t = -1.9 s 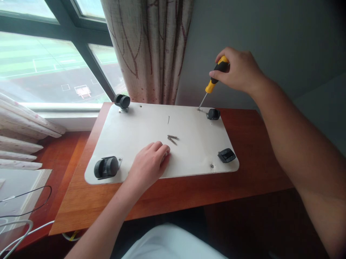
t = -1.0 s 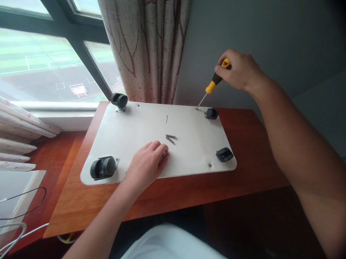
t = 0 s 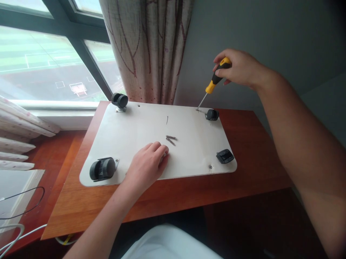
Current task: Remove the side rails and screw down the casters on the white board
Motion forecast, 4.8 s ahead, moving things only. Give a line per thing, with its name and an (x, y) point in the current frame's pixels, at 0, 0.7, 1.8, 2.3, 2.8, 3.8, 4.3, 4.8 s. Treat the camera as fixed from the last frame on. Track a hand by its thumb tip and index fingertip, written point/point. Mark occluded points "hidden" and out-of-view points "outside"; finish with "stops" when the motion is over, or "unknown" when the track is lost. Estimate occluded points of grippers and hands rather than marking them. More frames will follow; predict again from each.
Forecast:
yellow and black screwdriver: (212, 83) (213, 85) (212, 85) (219, 101) (216, 142) (217, 140) (193, 107) (188, 108)
dark metal screw: (171, 142) (171, 142) (171, 142) (171, 142) (169, 141) (147, 117) (137, 104) (137, 104)
left hand: (166, 155)/(165, 157) (164, 154)/(165, 156) (165, 155)/(165, 156) (153, 152)/(156, 145) (165, 141)/(169, 140) (146, 116)/(149, 115) (136, 100)/(141, 100) (136, 102)/(141, 100)
right hand: (214, 74)/(215, 67) (216, 73)/(219, 68) (212, 72)/(216, 72) (232, 89)/(232, 86) (234, 145)/(234, 136) (233, 141)/(235, 132) (204, 101)/(206, 93) (199, 101)/(196, 94)

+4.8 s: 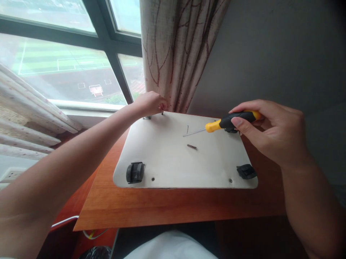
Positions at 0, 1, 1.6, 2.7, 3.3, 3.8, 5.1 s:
yellow and black screwdriver: (223, 124) (176, 87) (178, 86) (188, 89) (179, 90) (174, 89) (169, 84)
dark metal screw: (192, 147) (192, 147) (192, 147) (176, 148) (158, 129) stops
left hand: (161, 111)/(165, 109) (152, 136)/(153, 135) (148, 135)/(148, 131) (172, 149)/(173, 151) (136, 128)/(136, 123) (137, 133)/(135, 123) (142, 135)/(139, 125)
right hand: (236, 120)/(232, 113) (178, 61)/(186, 74) (179, 74)/(177, 71) (191, 78)/(191, 78) (180, 80)/(181, 78) (176, 81)/(174, 79) (165, 72)/(169, 68)

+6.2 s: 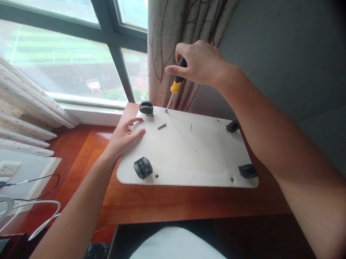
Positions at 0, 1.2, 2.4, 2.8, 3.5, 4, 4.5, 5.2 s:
right hand: (171, 68)/(180, 64) (173, 71)/(176, 65) (171, 69)/(174, 64) (174, 68)/(174, 68) (168, 65)/(179, 63) (177, 72)/(176, 66) (176, 79)/(168, 65) (170, 75)/(173, 70)

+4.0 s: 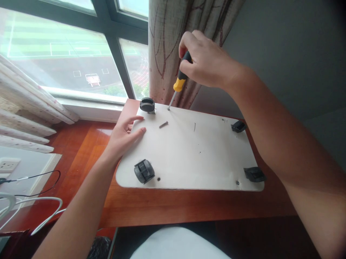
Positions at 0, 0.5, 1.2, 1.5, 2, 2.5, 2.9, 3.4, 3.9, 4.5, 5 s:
yellow and black screwdriver: (180, 81) (177, 80) (178, 83) (176, 82) (180, 75) (235, 113) (262, 169) (252, 190) (254, 200) (251, 199) (222, 184)
dark metal screw: (163, 124) (163, 124) (163, 124) (163, 124) (163, 124) (164, 124) (166, 125) (163, 171) (162, 178) (161, 185) (161, 185)
left hand: (146, 130)/(143, 120) (147, 130)/(144, 120) (146, 129)/(143, 120) (146, 130)/(143, 120) (146, 130)/(143, 120) (165, 130)/(164, 124) (166, 126)/(166, 126) (166, 174)/(164, 172) (163, 180)/(160, 180) (154, 177)/(156, 168) (128, 153)/(125, 144)
right hand: (182, 66)/(181, 59) (181, 73)/(172, 58) (175, 69)/(177, 63) (172, 69)/(177, 58) (179, 61)/(182, 54) (253, 105)/(252, 97) (293, 170)/(296, 162) (284, 199)/(280, 185) (287, 210)/(283, 193) (283, 208)/(277, 191) (245, 189)/(243, 169)

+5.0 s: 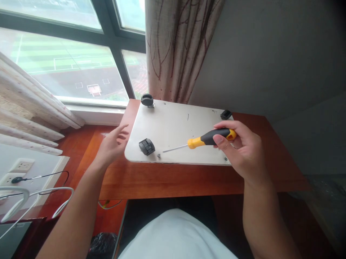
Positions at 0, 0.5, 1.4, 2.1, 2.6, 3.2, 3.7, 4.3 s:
yellow and black screwdriver: (201, 141) (189, 140) (159, 131) (161, 131) (162, 133) (163, 133) (163, 134) (166, 137)
right hand: (214, 140)/(215, 130) (200, 138)/(201, 128) (143, 136)/(155, 125) (150, 131)/(153, 119) (148, 130)/(157, 118) (155, 132)/(152, 121) (154, 129)/(157, 117) (159, 137)/(158, 124)

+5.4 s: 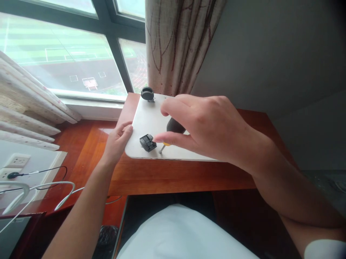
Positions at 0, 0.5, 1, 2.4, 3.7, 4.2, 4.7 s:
yellow and black screwdriver: (172, 131) (173, 130) (168, 138) (166, 132) (172, 133) (165, 137) (211, 139)
dark metal screw: (160, 152) (162, 152) (162, 154) (162, 153) (162, 153) (165, 154) (168, 154)
right hand: (163, 132)/(163, 111) (162, 137)/(164, 114) (161, 143)/(161, 127) (158, 142)/(157, 126) (164, 142)/(158, 122) (163, 144)/(151, 134) (223, 134)/(223, 126)

